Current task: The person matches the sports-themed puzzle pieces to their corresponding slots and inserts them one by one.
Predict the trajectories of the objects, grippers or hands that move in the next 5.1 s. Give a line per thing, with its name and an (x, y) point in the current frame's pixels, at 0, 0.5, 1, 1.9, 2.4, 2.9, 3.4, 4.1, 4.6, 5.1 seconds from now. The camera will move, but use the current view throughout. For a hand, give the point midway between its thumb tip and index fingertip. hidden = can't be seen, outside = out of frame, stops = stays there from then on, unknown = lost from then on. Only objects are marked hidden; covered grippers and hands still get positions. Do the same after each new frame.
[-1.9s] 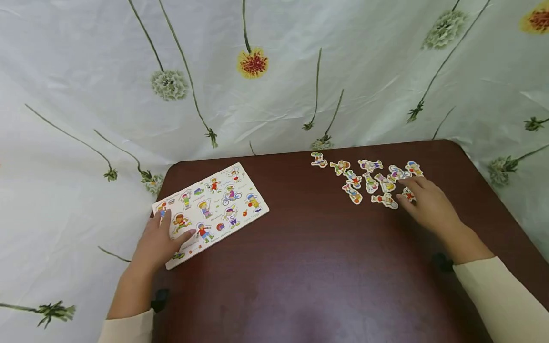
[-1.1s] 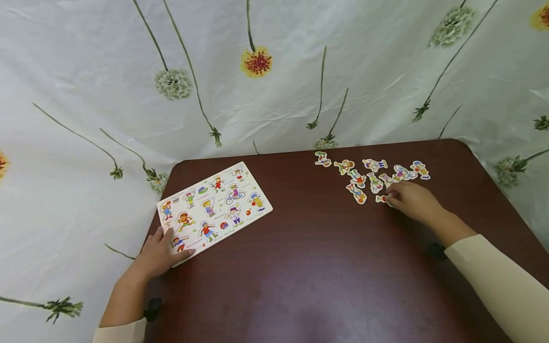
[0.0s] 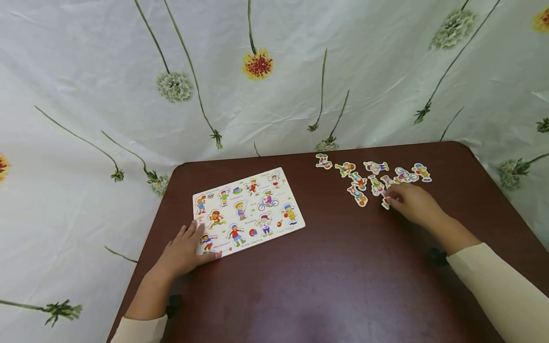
wooden sports puzzle board: (248, 212) (287, 216) (313, 221) (318, 223) stops
tennis player puzzle piece: (388, 200) (375, 198) (362, 198) (351, 195) stops
left hand: (202, 239) (237, 237) (261, 239) stops
right hand: (375, 198) (361, 194) (348, 194) (337, 194) (338, 195) (339, 195) (359, 184) (404, 182) (408, 193) (407, 197)

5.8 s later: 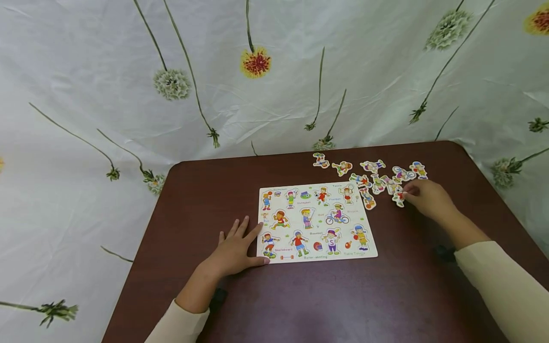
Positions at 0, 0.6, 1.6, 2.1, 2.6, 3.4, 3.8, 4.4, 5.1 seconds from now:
soccer player puzzle piece: (401, 195) (372, 191) (328, 191) (323, 195) stops
right hand: (391, 193) (365, 190) (321, 191) (314, 193) (311, 194) (317, 185) (338, 175) (354, 190) (357, 198)

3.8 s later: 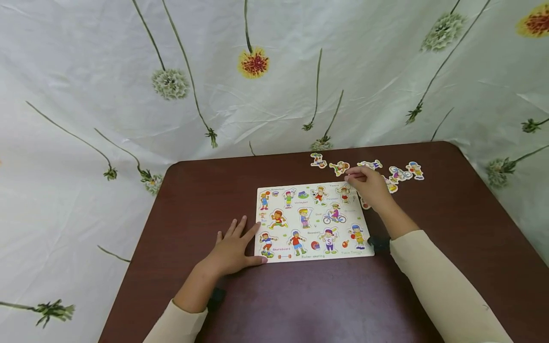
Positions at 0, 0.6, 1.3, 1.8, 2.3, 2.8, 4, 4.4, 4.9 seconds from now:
basketball player puzzle piece: (365, 203) (365, 203) (365, 199) (367, 198) (369, 198) (356, 198) (282, 194) (270, 195) (265, 199)
right hand: (335, 175) (351, 190) (354, 198) (355, 197) (359, 197) (344, 198) (270, 196) (257, 198) (252, 200)

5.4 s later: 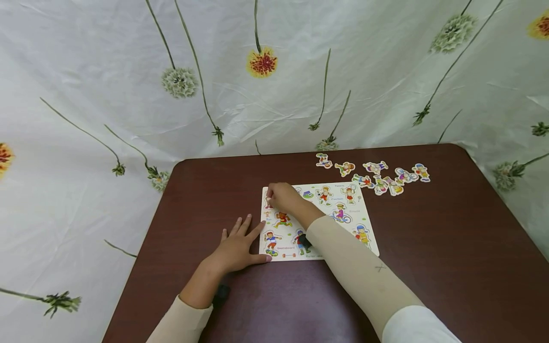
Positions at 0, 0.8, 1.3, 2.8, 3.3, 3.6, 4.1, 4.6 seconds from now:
skateboarder puzzle piece: (323, 161) (323, 161) hidden (323, 169) (317, 174) (308, 182) (288, 207) (273, 235)
right hand: (258, 199) (275, 175) (304, 159) (312, 170) (307, 171) (297, 178) (274, 204) (260, 230)

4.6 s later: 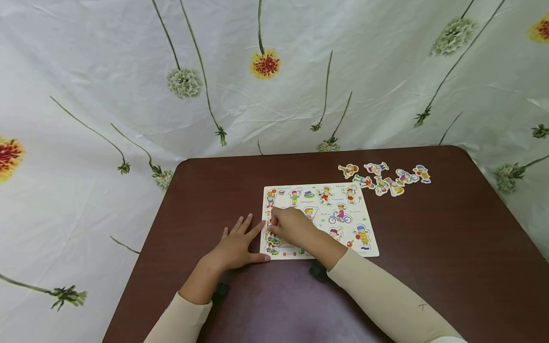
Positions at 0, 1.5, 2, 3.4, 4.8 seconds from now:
runner puzzle piece: (348, 171) (348, 171) (348, 171) (348, 171) (326, 176)
right hand: (261, 228) (261, 221) (288, 191) (339, 167) (315, 174)

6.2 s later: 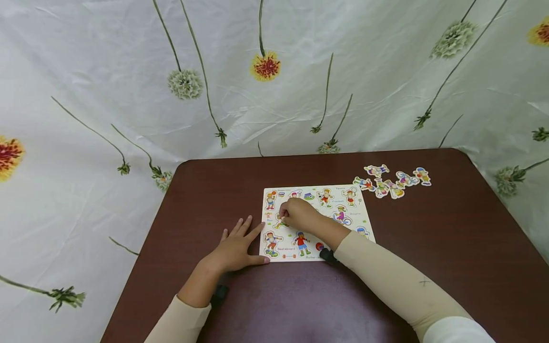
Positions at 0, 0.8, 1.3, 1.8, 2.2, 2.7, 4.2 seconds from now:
roller skater puzzle piece: (365, 184) (365, 184) (365, 184) (365, 184) (365, 184) (363, 183) (330, 202)
right hand: (271, 219) (272, 205) (293, 185) (330, 173) (350, 172) (352, 183) (320, 199)

